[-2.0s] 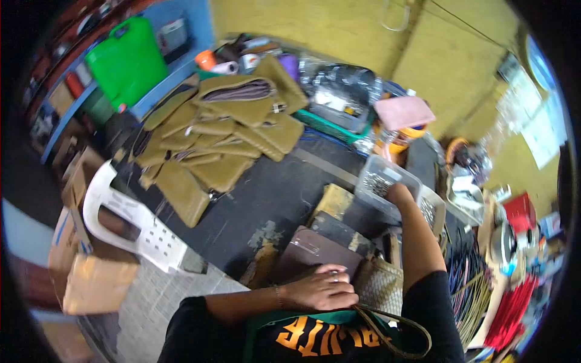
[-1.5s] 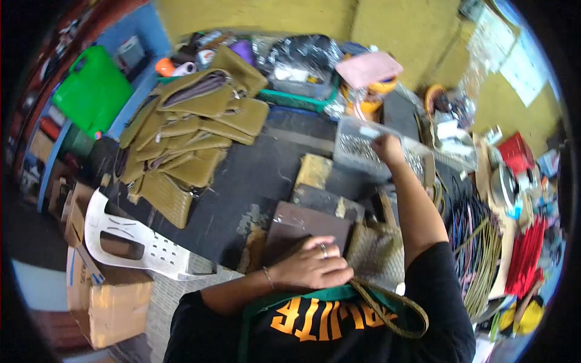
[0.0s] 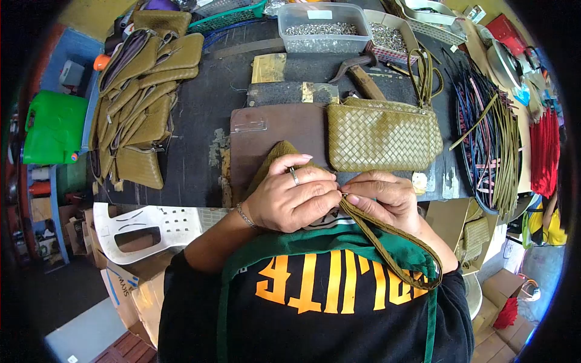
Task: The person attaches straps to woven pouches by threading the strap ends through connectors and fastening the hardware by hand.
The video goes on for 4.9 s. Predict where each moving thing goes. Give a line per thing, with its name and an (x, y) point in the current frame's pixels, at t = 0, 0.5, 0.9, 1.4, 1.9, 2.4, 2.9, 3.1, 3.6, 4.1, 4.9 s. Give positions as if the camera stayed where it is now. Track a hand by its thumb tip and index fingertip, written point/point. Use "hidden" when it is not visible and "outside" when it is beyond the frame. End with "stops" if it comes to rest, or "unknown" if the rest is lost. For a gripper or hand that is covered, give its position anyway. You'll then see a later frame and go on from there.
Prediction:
olive woven pouch: (277, 162) (275, 162) (273, 154) (261, 171) (261, 167) (264, 168) (291, 169) (302, 169) (446, 158) (403, 148) (445, 147)
olive leather strap: (398, 245) (397, 249) (400, 155) (410, 126) (386, 114) (393, 124) (387, 118) (353, 99) hidden (420, 69) (425, 74)
olive woven pouch: (132, 58) (132, 58) (132, 58) (132, 58) (132, 58) (132, 58) (132, 58) (132, 58) (132, 58) (127, 65) (329, 51)
left hand: (327, 204)/(334, 196) (327, 208)/(334, 199) (327, 191)/(331, 180) (340, 200)/(341, 143) (336, 180)/(338, 145) (333, 173)/(331, 168) (331, 174)/(332, 154) (324, 165)/(328, 139) (137, 77)/(130, 60) (128, 48)/(119, 39) (333, 110)/(324, 53)
right hand: (352, 201)/(346, 191) (352, 210)/(346, 197) (341, 190)/(343, 177) (338, 174)/(340, 156) (338, 163)/(344, 160) (362, 155)/(352, 142) (365, 143)/(347, 135) (342, 158)/(327, 143) (535, 95)/(518, 87) (433, 90)/(445, 89) (368, 30)/(339, 23)

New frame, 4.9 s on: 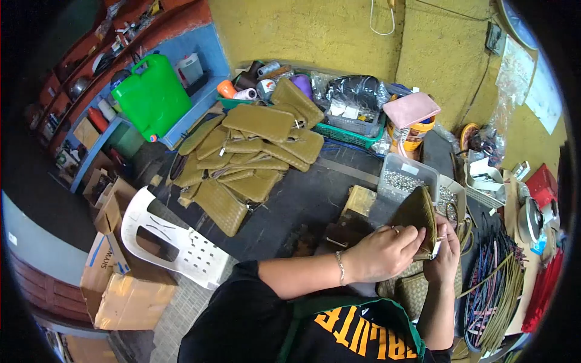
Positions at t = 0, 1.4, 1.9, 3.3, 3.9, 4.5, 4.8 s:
olive woven pouch: (415, 221) (396, 268) (390, 281) (344, 295) (344, 293) (363, 295) (339, 297)
olive leather strap: (488, 276) (488, 276) (488, 276) (488, 276) (486, 279) (468, 266) (457, 272)
left hand: (407, 261)/(418, 231) (402, 279)/(418, 254) (409, 287)/(412, 264) (380, 291)/(374, 296) (382, 288)/(377, 295) (409, 280)/(408, 285) (384, 284)/(380, 293)
right hand: (442, 224)/(430, 212) (432, 264)/(419, 280) (426, 272)/(417, 285) (434, 280)/(439, 276) (476, 283)/(473, 295) (447, 270)/(447, 265) (490, 259)/(485, 254)

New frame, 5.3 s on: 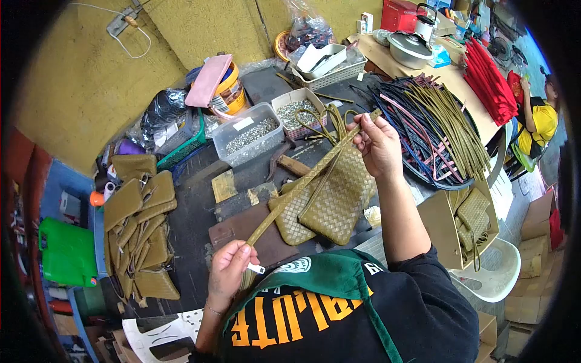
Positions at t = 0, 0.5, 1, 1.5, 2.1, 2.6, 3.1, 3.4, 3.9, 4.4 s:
olive woven pouch: (246, 281) (246, 279) (249, 278) hidden hidden (241, 304) (241, 292) (240, 295) stops
olive leather strap: (310, 176) (302, 176) (305, 184) (305, 179) (295, 175) (256, 185) (269, 177) (264, 183) (260, 192) (257, 198)
left hand: (246, 247)/(254, 253) (235, 239)/(245, 234) (251, 245)/(250, 241) (253, 244)/(253, 239) (256, 244)/(258, 238) (251, 235)/(252, 231) (252, 237)/(253, 237) (257, 243)/(252, 242) stops
right hand: (366, 115)/(357, 118) (374, 120)/(365, 115) (366, 114)/(358, 100) (357, 101)/(349, 91) (337, 94)/(331, 90) (264, 195)/(262, 200) (271, 189)/(267, 187) (267, 210)/(263, 192) (262, 215)/(257, 200) (258, 226)/(254, 208)

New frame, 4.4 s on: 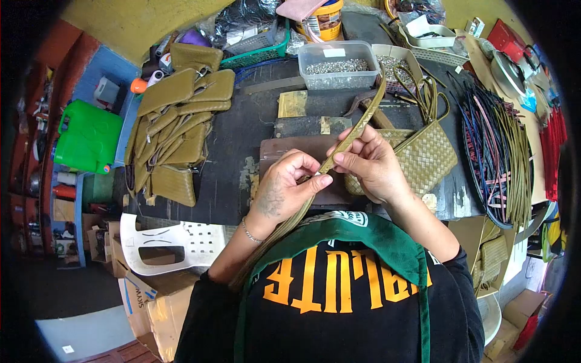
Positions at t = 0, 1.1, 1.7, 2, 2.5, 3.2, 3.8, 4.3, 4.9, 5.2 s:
olive woven pouch: (280, 232) hidden hidden hidden hidden (286, 195) (284, 209) (281, 230) (269, 247) (284, 239)
olive leather strap: (361, 123) (408, 102) (405, 115) (406, 115) (388, 107) (319, 96) (313, 107) (332, 110) (350, 123) (376, 119)
left hand: (326, 176)/(319, 174) (321, 175)/(315, 172) (306, 185)/(309, 179) (309, 186)/(311, 178) (324, 198)/(324, 191) (304, 142)/(308, 141) (302, 149)/(304, 148) (325, 157)/(324, 154) (327, 175)/(324, 164) (336, 181)/(326, 176)
right hand: (339, 156)/(341, 134) (422, 94)/(417, 87) (425, 109)/(418, 83) (424, 107)/(417, 83) (396, 80)/(389, 68) (389, 77)/(392, 76) (392, 54)/(398, 51) (356, 148)/(353, 142) (336, 173)/(340, 162) (340, 176)/(349, 163)

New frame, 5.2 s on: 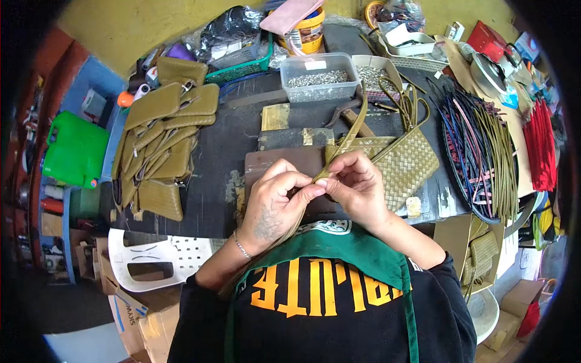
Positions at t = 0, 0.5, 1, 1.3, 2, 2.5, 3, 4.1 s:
olive woven pouch: (272, 247) (240, 287) (234, 282) (232, 282) (234, 281) hidden hidden hidden
olive leather strap: (356, 127) (366, 155) (422, 164) (405, 198) (392, 216) (394, 214) (379, 242) (379, 208)
left hand: (319, 188)/(310, 185) (340, 228)/(332, 222) (327, 218)/(320, 209) (318, 214)/(314, 202) (309, 212)/(304, 202) (312, 210)/(310, 200) (315, 214)/(311, 204) (297, 215)/(296, 198)
right hand: (323, 183)/(331, 171) (362, 119)/(365, 109) (370, 127)/(366, 121) (346, 184)/(351, 170) (334, 204)/(338, 192) (324, 211)/(331, 198) (335, 222)/(334, 208) (320, 79)/(322, 79)

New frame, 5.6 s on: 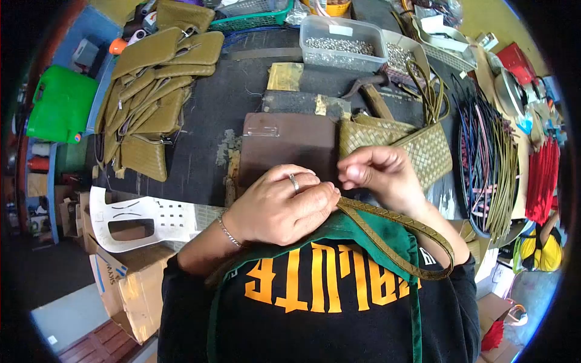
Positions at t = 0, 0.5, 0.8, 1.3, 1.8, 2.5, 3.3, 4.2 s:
olive woven pouch: (227, 270) (227, 279) (226, 278) (229, 273) (265, 244) (243, 262) (253, 243) (261, 245)
olive leather strap: (407, 238) (405, 256) (400, 261) (410, 254) (421, 200) (416, 153) (411, 180) (410, 152)
left hand: (328, 207)/(331, 194) (329, 222)/(341, 206) (328, 221)/(336, 205) (330, 211)/(333, 198) (336, 209)/(328, 191) (341, 203)/(353, 159) (337, 182)/(340, 180) (338, 193)/(325, 187)
right hand: (349, 169)/(341, 166) (350, 211)/(344, 202) (349, 214)/(342, 205) (341, 217)/(343, 197) (339, 200)/(344, 190) (344, 186)/(342, 178) (363, 187)/(370, 171) (345, 184)/(337, 182)

